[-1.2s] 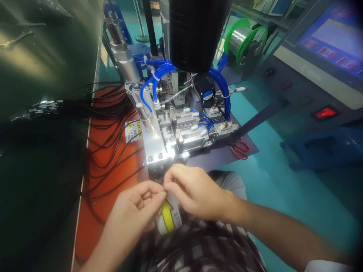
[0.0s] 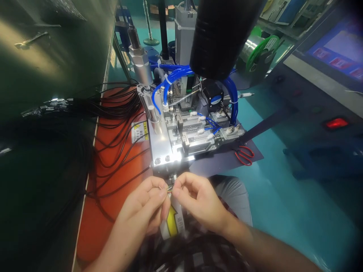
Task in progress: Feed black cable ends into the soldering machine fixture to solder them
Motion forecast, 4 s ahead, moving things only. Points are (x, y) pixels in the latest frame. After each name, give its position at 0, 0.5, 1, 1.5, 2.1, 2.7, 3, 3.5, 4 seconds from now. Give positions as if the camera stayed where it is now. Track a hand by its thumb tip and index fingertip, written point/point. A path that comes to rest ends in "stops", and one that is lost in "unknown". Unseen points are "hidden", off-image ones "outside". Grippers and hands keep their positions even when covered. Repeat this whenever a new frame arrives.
black cable with stripped wire end: (169, 190) (171, 193) (172, 196) (171, 195) (172, 197) (174, 189) (176, 182) (176, 177) (177, 177)
left hand: (168, 186)/(166, 196) (173, 189)/(169, 200) (176, 196)/(168, 208) (175, 195)/(169, 203) (176, 197)/(170, 204) (171, 194)/(168, 190) (164, 194)/(175, 187) (160, 192)/(173, 180) (160, 189)/(174, 179)
right hand: (173, 193)/(176, 197) (173, 192)/(175, 196) (174, 192)/(176, 199) (174, 190)/(176, 198) (175, 196)/(176, 203) (179, 185)/(182, 193) (181, 179)/(184, 187) (178, 175)/(181, 181) (178, 175)/(181, 179)

